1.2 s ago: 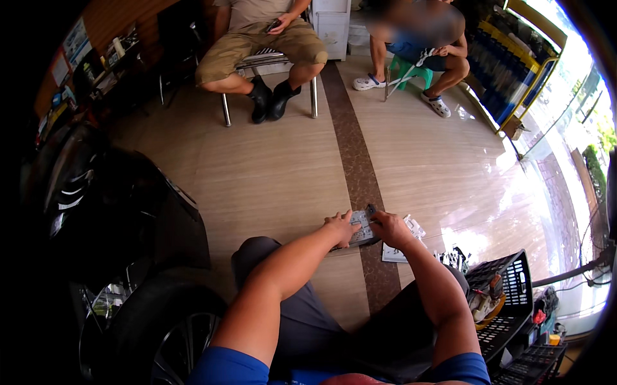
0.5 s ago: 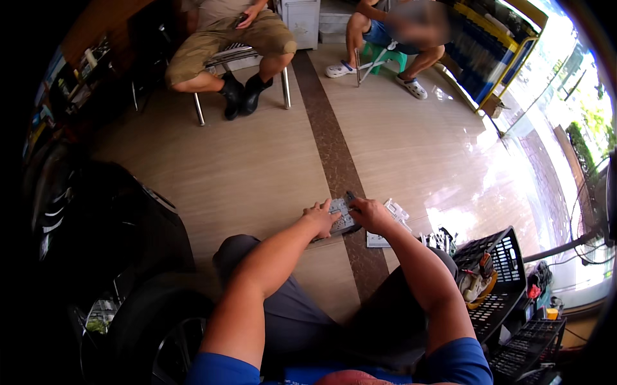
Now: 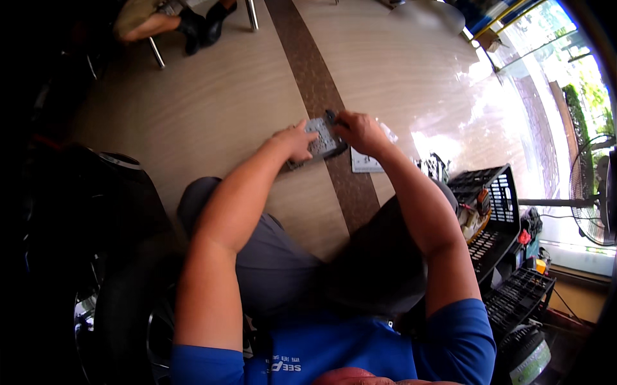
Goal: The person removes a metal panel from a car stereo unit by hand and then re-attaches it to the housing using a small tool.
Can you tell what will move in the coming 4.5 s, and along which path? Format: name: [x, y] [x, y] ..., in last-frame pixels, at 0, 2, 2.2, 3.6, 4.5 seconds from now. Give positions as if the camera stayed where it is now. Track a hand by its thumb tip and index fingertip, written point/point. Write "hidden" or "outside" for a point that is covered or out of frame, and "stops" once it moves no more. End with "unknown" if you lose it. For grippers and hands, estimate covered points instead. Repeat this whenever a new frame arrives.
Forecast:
left hand: [310, 160]/[319, 137] [315, 153]/[322, 141] [318, 154]/[328, 141] [314, 150]/[320, 138] [310, 147]/[321, 139]
right hand: [337, 128]/[343, 124] [324, 133]/[330, 129] [331, 132]/[335, 128] [331, 126]/[335, 123] [327, 128]/[333, 126]

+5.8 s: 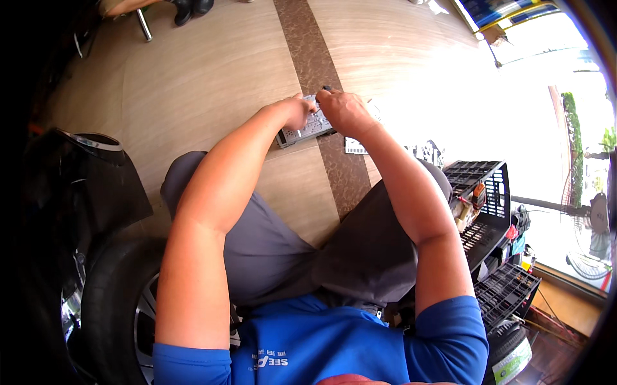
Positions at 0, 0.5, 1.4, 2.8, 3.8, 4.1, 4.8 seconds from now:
left hand: [298, 119]/[312, 111] [297, 118]/[311, 113] [297, 118]/[309, 110] [301, 117]/[311, 110] [311, 110]/[312, 102] stops

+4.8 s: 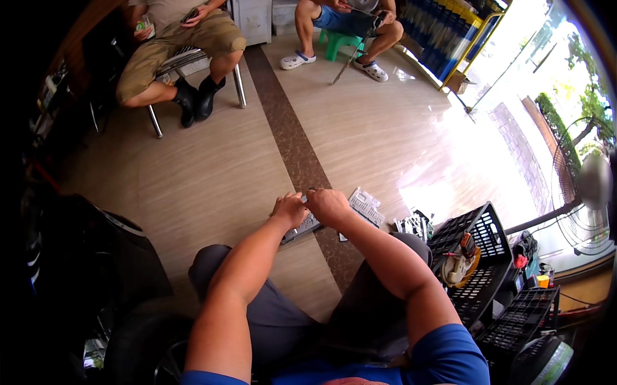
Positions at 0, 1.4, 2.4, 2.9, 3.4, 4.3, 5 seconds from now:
left hand: [307, 211]/[306, 203] [316, 214]/[315, 203] [291, 203]/[293, 195] [298, 199]/[297, 194] [288, 197]/[287, 195] [285, 194]/[279, 190] [306, 204]/[304, 203]
right hand: [312, 205]/[313, 201] [312, 206]/[319, 201] [296, 199]/[293, 196] [294, 195]/[291, 191] [290, 193]/[294, 192] [322, 196]/[326, 192] [313, 219]/[320, 209]

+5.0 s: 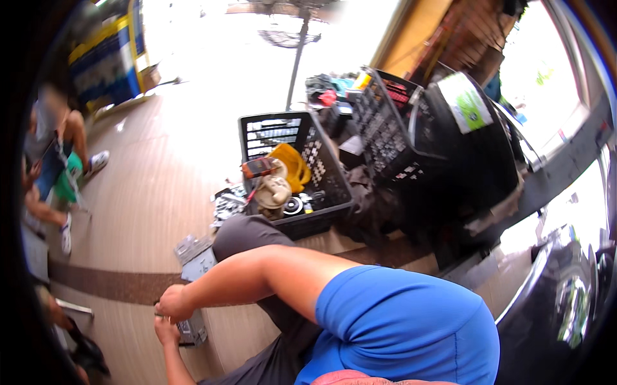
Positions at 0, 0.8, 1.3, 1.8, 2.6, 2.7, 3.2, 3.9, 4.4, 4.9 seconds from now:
small green-handled screwdriver: hidden [120, 300] [108, 305] [126, 311] [135, 308] [135, 301] [139, 296] [158, 312] stops
left hand: [170, 313]/[170, 313] [132, 294]/[132, 295] [120, 295]/[125, 299] [140, 313]/[142, 316] [172, 325]/[172, 322] [175, 324]/[174, 320] stops
right hand: [176, 321]/[170, 310] [294, 337]/[292, 338] [304, 334]/[302, 337] [231, 328]/[230, 331] [136, 312]/[137, 304] [136, 304]/[135, 300] [141, 297]/[138, 295] [159, 310]/[157, 309] [165, 309]/[162, 310] [163, 313]/[162, 310]

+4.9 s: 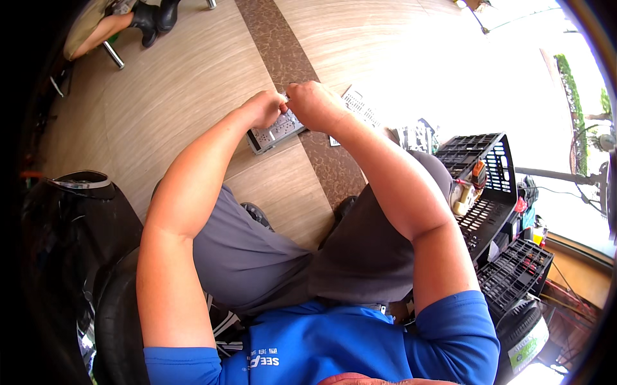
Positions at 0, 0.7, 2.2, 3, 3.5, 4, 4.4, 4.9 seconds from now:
right hand: [295, 103]/[295, 99] [284, 101]/[291, 95] [281, 105]/[281, 100] [277, 102]/[283, 100] [273, 109]/[271, 104] [275, 105]/[277, 101] [270, 108]/[269, 105] [272, 105]/[274, 102]

